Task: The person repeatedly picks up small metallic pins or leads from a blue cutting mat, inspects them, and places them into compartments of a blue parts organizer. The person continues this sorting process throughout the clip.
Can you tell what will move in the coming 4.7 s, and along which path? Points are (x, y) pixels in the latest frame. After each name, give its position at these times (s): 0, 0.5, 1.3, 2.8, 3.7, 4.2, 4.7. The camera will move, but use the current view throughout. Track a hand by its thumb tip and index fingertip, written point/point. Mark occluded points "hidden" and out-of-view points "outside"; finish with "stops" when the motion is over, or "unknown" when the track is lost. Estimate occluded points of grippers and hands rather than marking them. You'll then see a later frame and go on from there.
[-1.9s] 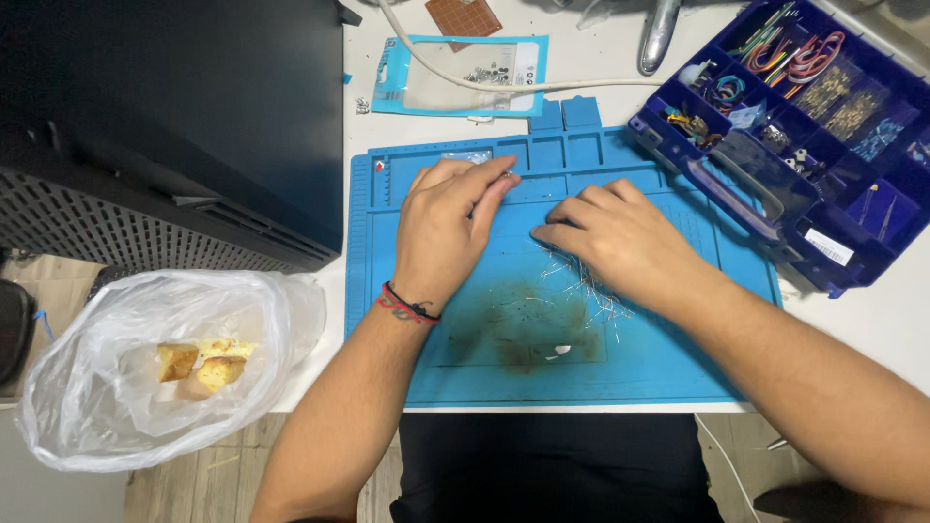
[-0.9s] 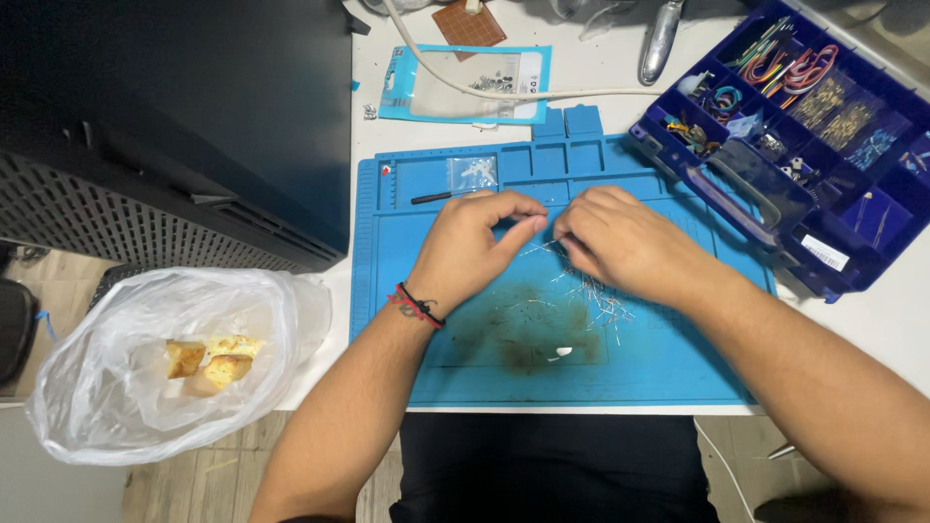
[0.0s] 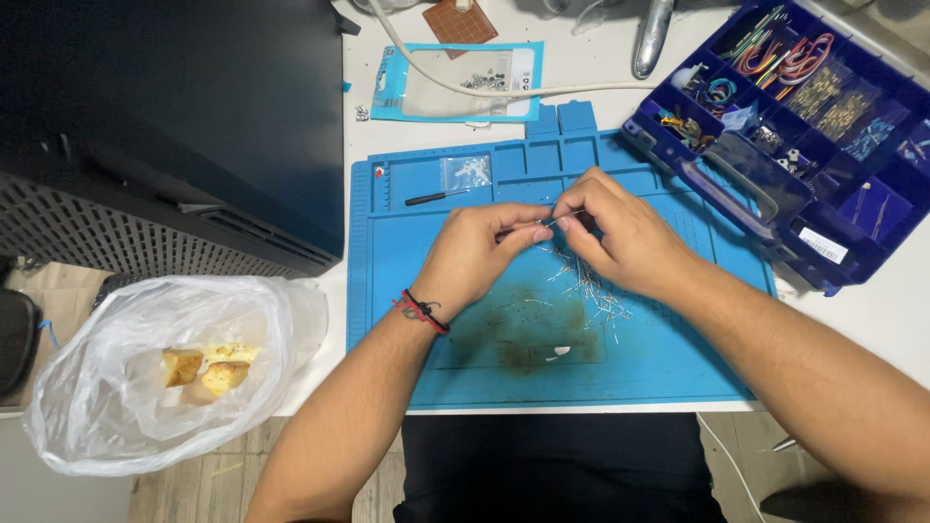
left hand: (545, 232)/(550, 213) (536, 208)/(532, 198) (544, 220)/(554, 209) (562, 237)/(576, 224) (551, 230)/(547, 219) (544, 250)/(540, 246) (543, 234)/(527, 240)
right hand: (564, 222)/(562, 218) (580, 194)/(580, 192) (561, 214)/(557, 211) (649, 162)/(654, 130) outside (606, 215)/(613, 201) (528, 305)/(542, 298)

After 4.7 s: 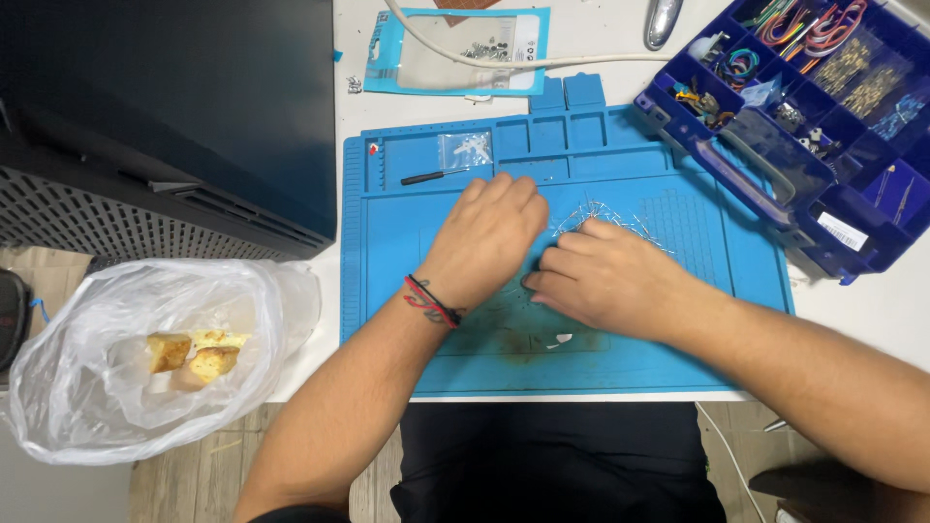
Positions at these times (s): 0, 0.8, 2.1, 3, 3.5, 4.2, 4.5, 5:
left hand: (546, 215)/(529, 221) (571, 219)/(582, 196) (568, 228)/(579, 222) (571, 218)/(582, 209) (576, 227)/(582, 200) (571, 232)/(571, 215) (563, 251)/(563, 205) (564, 252)/(566, 237)
right hand: (529, 290)/(545, 284) (586, 202)/(583, 200) (586, 206)/(579, 212) (580, 203)/(576, 197) (653, 156)/(652, 142) (910, 39)/outside (695, 155)/(701, 129) (612, 213)/(611, 208)

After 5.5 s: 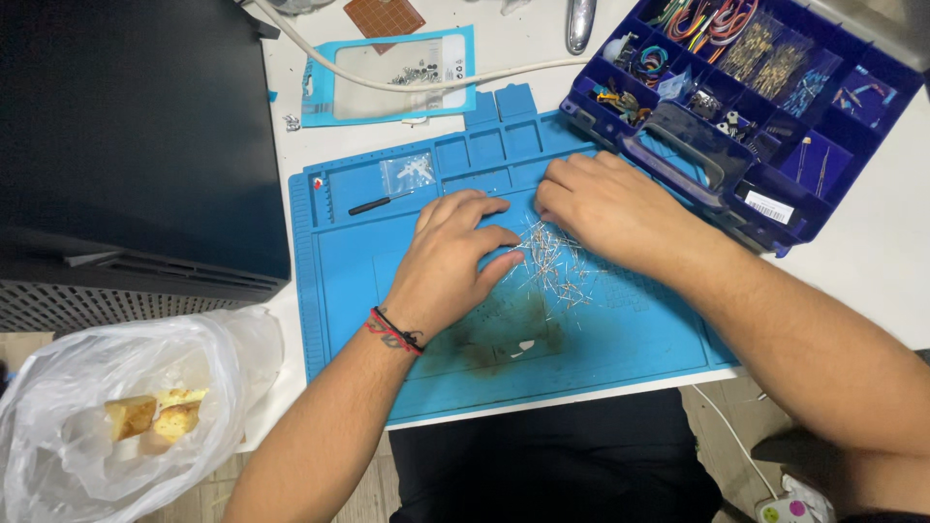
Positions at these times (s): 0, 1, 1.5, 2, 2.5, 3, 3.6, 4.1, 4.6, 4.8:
left hand: (516, 255)/(515, 243) (512, 246)/(509, 224) (504, 229)/(504, 224) (506, 223)/(506, 224) (494, 216)/(492, 213) (482, 220)/(478, 210) (492, 233)/(483, 218) (501, 225)/(493, 229) (486, 215)/(488, 208) (482, 211)/(498, 208)
right hand: (542, 212)/(549, 203) (534, 214)/(546, 206) (520, 222)/(524, 216) (526, 210)/(528, 207) (861, 17)/(848, 22) (879, 31)/(862, 8) (550, 209)/(556, 197) (549, 210)/(552, 200) (548, 196)/(551, 191) (544, 199)/(548, 196)

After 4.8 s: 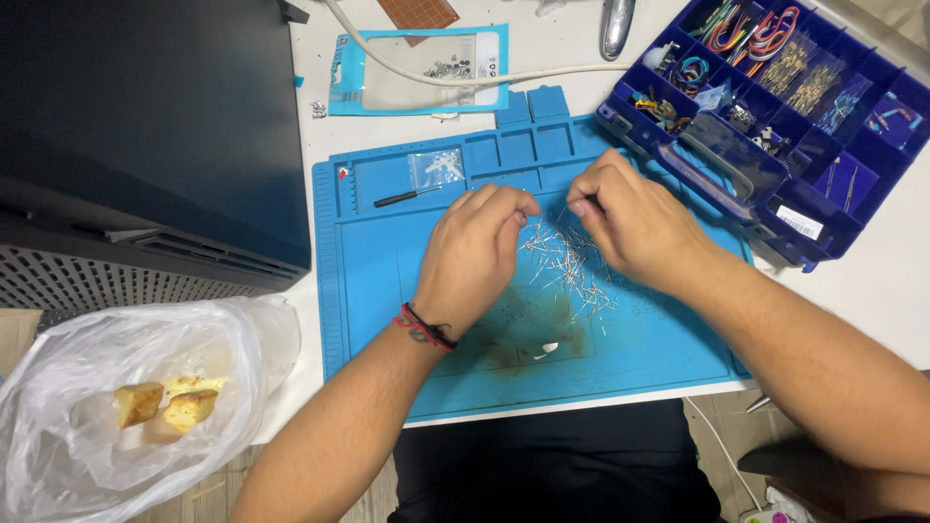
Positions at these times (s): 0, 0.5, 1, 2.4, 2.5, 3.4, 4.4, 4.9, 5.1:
left hand: (517, 211)/(533, 209) (542, 218)/(550, 214) (549, 220)/(555, 221) (539, 225)/(549, 214) (539, 225)/(549, 214) (543, 229)/(550, 221) (544, 230)/(538, 217) (540, 247)/(537, 231) (542, 250)/(538, 244)
right hand: (576, 203)/(581, 200) (561, 215)/(569, 206) (564, 215)/(569, 210) (559, 214)/(560, 210) (557, 215)/(558, 212) (551, 222)/(552, 215) (861, 41)/(870, 20) (629, 229)/(620, 199) (596, 304)/(571, 232)

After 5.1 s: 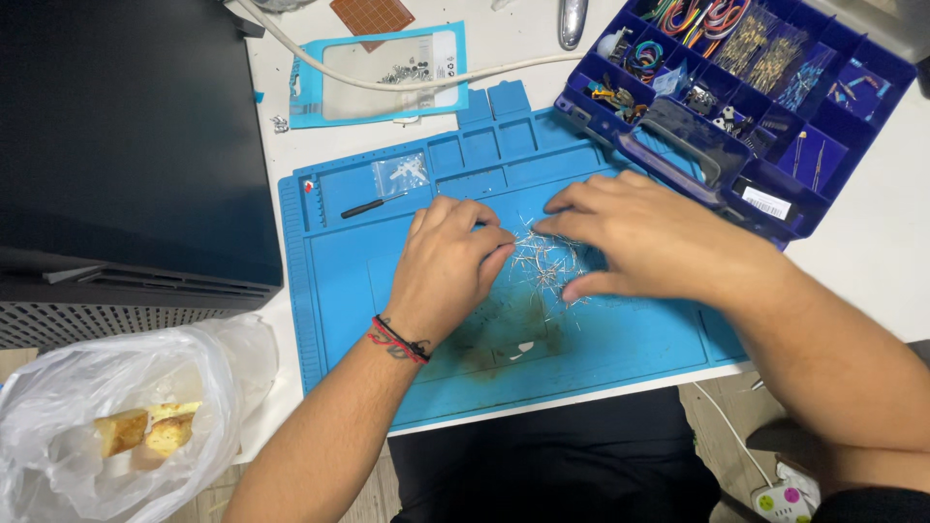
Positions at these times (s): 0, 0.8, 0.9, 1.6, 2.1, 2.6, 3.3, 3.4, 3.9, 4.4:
left hand: (511, 250)/(508, 244) (499, 266)/(495, 265) (508, 271)/(509, 256) (517, 239)/(524, 238) (522, 244)/(535, 239) (518, 243)/(518, 236) (516, 247)/(518, 237) (515, 246)/(516, 233) (515, 235)/(510, 229) (508, 234)/(508, 236)
right hand: (569, 301)/(540, 230) (544, 256)/(548, 250) (545, 254)/(539, 239) (525, 239)/(518, 231) (531, 240)/(534, 237) (531, 230)/(536, 229) (519, 239)/(519, 228) (521, 230)/(521, 227) (530, 225)/(529, 219) (531, 223)/(531, 222)

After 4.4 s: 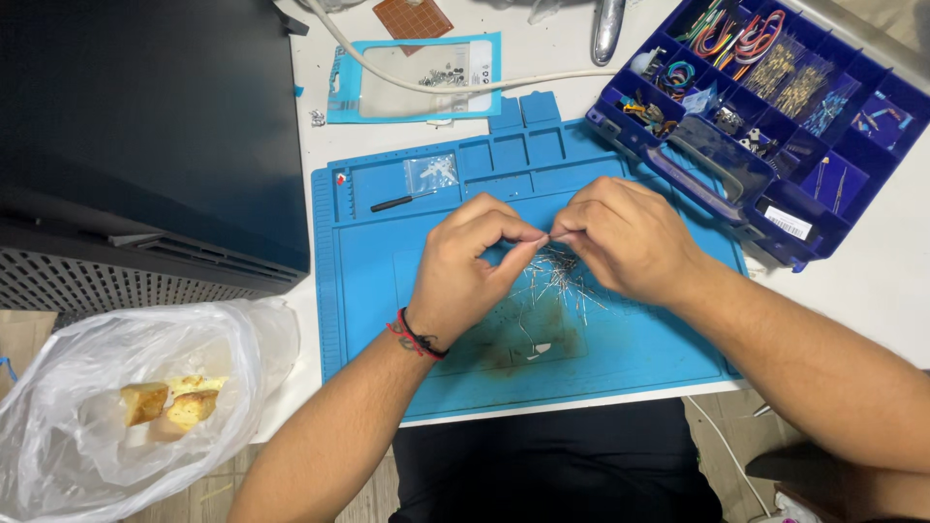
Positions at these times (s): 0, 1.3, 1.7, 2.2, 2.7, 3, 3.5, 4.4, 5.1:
left hand: (537, 236)/(539, 237) (511, 212)/(514, 202) (519, 218)/(522, 208) (520, 220)/(527, 210) (530, 237)/(537, 229) (533, 239)/(545, 228) (505, 214)/(510, 205) (522, 232)/(534, 221) (521, 223)/(528, 214)
right hand: (559, 227)/(560, 226) (540, 277)/(546, 256) (548, 250)/(553, 249) (563, 215)/(554, 214) (549, 228)/(553, 203) (548, 228)/(549, 213) (551, 252)/(561, 248) (551, 233)/(551, 223) (545, 232)/(544, 226)

